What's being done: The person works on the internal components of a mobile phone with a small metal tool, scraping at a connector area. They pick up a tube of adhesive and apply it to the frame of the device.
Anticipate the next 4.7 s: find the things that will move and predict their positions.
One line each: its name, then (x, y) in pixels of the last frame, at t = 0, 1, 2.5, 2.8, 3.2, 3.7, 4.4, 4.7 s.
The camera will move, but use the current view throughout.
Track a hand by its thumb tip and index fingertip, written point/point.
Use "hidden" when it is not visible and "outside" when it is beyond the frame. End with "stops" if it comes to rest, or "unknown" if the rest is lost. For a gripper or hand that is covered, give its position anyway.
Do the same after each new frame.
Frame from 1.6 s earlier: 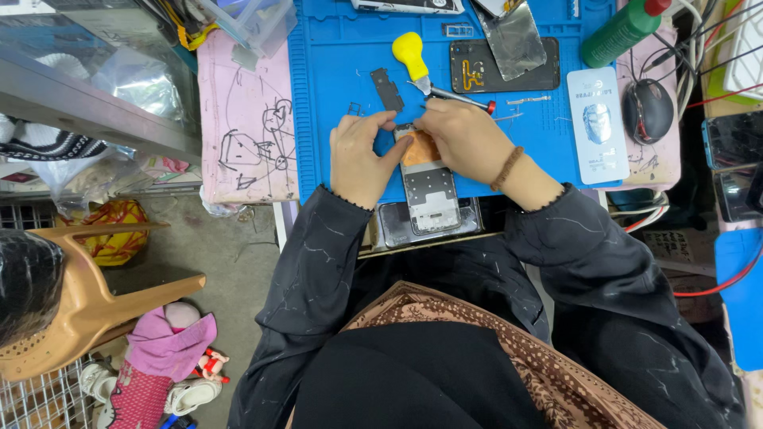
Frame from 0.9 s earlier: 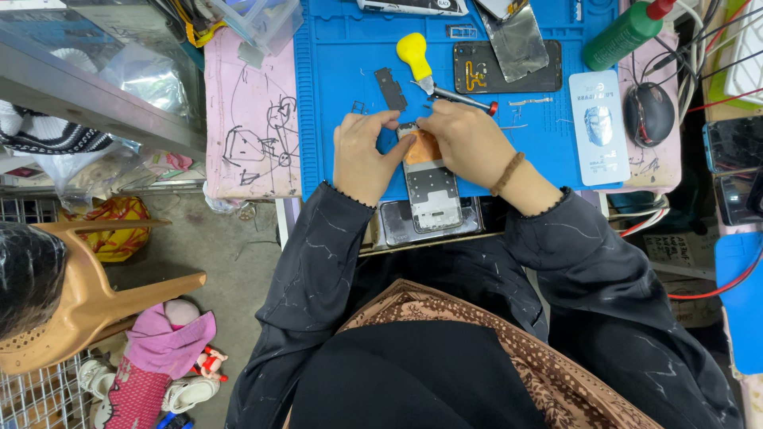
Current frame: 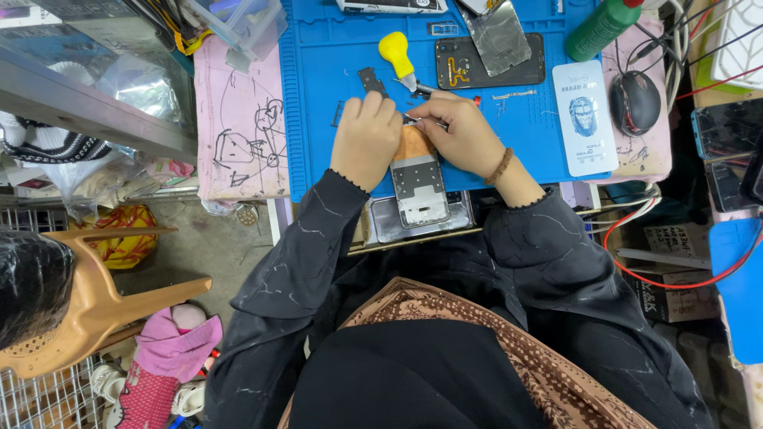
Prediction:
small thin metal blade: (414, 118) (413, 120) (404, 122) (403, 122) (414, 129) (409, 127) (430, 107) (431, 115)
bubble wrap package: hidden hidden hidden hidden hidden hidden (33, 186) (189, 136)
left hand: (390, 131)/(388, 129) (395, 128)/(392, 130) (389, 127)/(385, 113) (389, 126)/(386, 114) (280, 96)/(277, 87) outside (95, 194)/(76, 174) (296, 179)/(303, 161)
right hand: (420, 124)/(410, 116) (421, 121)/(411, 114) (419, 128)/(410, 126) (421, 125)/(413, 124) (416, 130)/(413, 127) (403, 133)/(398, 126) (437, 111)/(441, 108) (438, 118)/(445, 114)

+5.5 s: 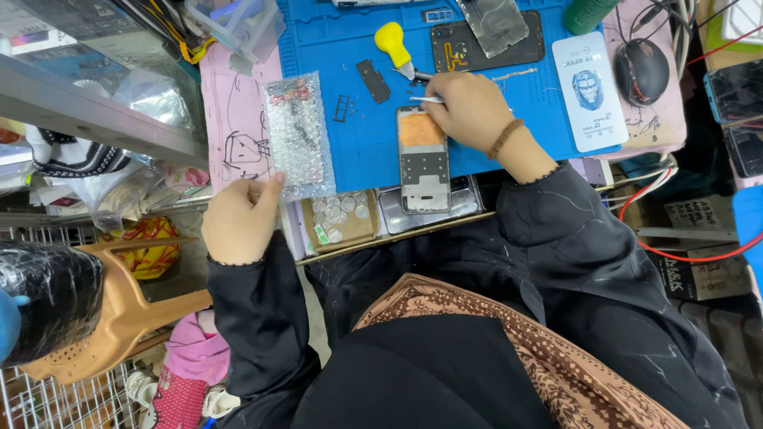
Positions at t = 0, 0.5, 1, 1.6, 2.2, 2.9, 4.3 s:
phone frame with copper patch: (423, 158) (420, 149) (411, 141) stops
small thin metal blade: (426, 99) (451, 102) (443, 107) (442, 107) (444, 109) (445, 113) (441, 108)
left hand: (279, 178)/(266, 197) (449, 189)/(439, 134) (426, 177)/(439, 137) stops
right hand: (425, 106)/(433, 100) (448, 117)/(458, 105) (457, 118)/(446, 101) (453, 115)/(447, 105) (457, 117)/(451, 107) (459, 122)/(452, 113) (453, 115)/(446, 106)

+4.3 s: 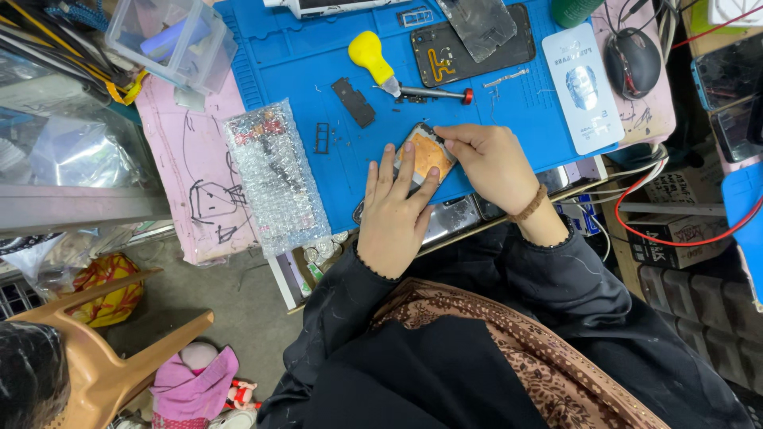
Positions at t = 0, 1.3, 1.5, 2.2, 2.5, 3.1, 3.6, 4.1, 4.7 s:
left hand: (431, 205)/(439, 170) (429, 205)/(439, 172) (430, 206)/(441, 172) (428, 206)/(440, 173) (427, 210)/(441, 175) (411, 216)/(435, 187) (411, 223)/(433, 189) (407, 219)/(432, 188) (406, 219)/(432, 188)
right hand: (451, 142)/(441, 130) (447, 139)/(438, 128) (436, 131)/(427, 122) (431, 132)/(428, 126) (436, 130)/(431, 125) (445, 133)/(429, 126) (448, 132)/(432, 128) (443, 134)/(432, 132) (429, 141)/(434, 135)

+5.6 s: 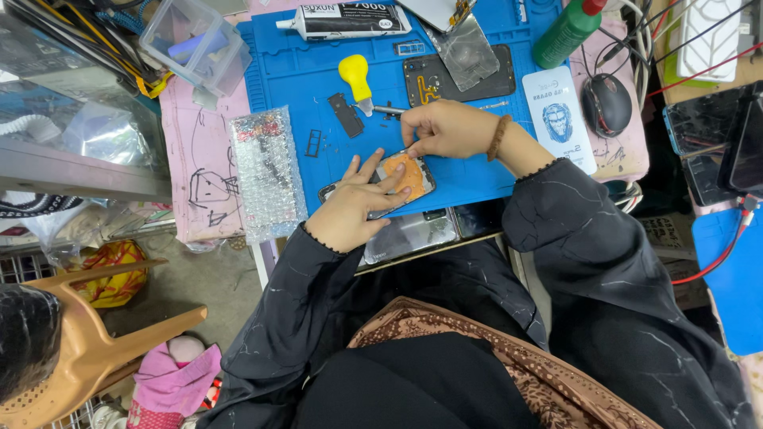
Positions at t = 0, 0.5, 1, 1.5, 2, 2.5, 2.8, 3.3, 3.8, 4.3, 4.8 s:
phone frame with copper patch: (380, 187) (375, 186) (364, 162) (365, 161) (373, 168) (403, 139) (419, 142) (417, 141) (436, 134) (429, 141) (428, 142)
small thin metal blade: (409, 153) hidden hidden hidden (431, 167) (440, 147) (450, 153) (449, 152) (453, 152) (457, 153) (459, 155)
small flat black cover plate: (346, 114) (346, 114) (346, 114) (346, 114) (346, 114) (346, 114) (341, 101) (313, 91) stops
left hand: (386, 223)/(411, 196) (379, 226)/(405, 198) (363, 200)/(384, 180) (415, 216)/(406, 170) (356, 184)/(341, 152) (333, 169)/(323, 136) (365, 135)/(363, 116) (359, 140)/(362, 118) (384, 171)/(352, 127) (383, 185)/(351, 138) (405, 217)/(377, 154)
right hand: (412, 157)/(415, 148) (404, 157)/(419, 148) (437, 169)/(425, 164) (442, 179)/(423, 159) (416, 197)/(432, 157) (430, 182)/(429, 155) (451, 177)/(439, 157) (452, 175)/(438, 158) (468, 159)/(450, 152) (460, 174)/(448, 155) (459, 181)/(450, 159)

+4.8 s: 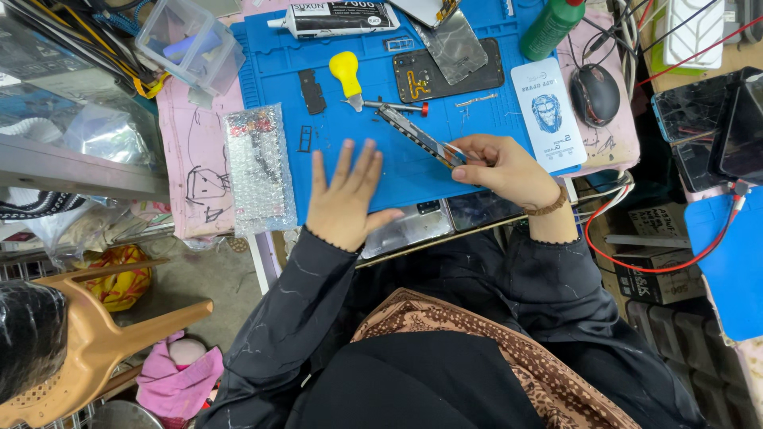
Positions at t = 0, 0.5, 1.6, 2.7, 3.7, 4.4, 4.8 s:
phone frame with copper patch: (423, 138) (430, 137) (423, 155) (401, 153) stops
yellow-handled pry tool: (346, 76) (346, 76) (344, 65) (338, 57) stops
red-capped screwdriver: (395, 106) (395, 106) (386, 103) (383, 96) stops
left hand: (403, 214)/(374, 152) (437, 189)/(416, 135) (358, 149)/(370, 108) (422, 204)/(430, 155) (413, 204)/(432, 157) stops
right hand: (455, 176)/(446, 154) (458, 174)/(451, 152) (439, 198)/(457, 152) (461, 173)/(450, 152) (461, 163)/(446, 145) (458, 161)/(446, 148) (446, 158)/(440, 149)

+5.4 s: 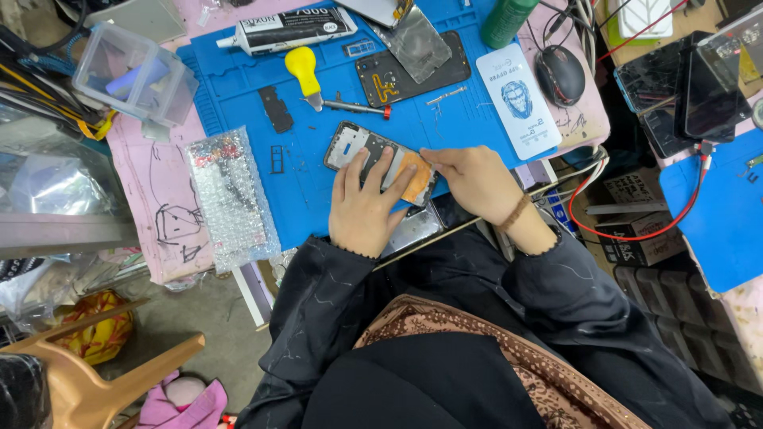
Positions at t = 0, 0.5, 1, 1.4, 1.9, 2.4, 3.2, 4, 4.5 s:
right hand: (436, 162)/(422, 153) (418, 160)/(401, 141) (421, 153)/(411, 143) (421, 153)/(407, 143) (423, 158)/(407, 144) (422, 156)/(411, 146) (425, 161)/(415, 147) (414, 150)/(402, 138) (413, 149)/(403, 141)

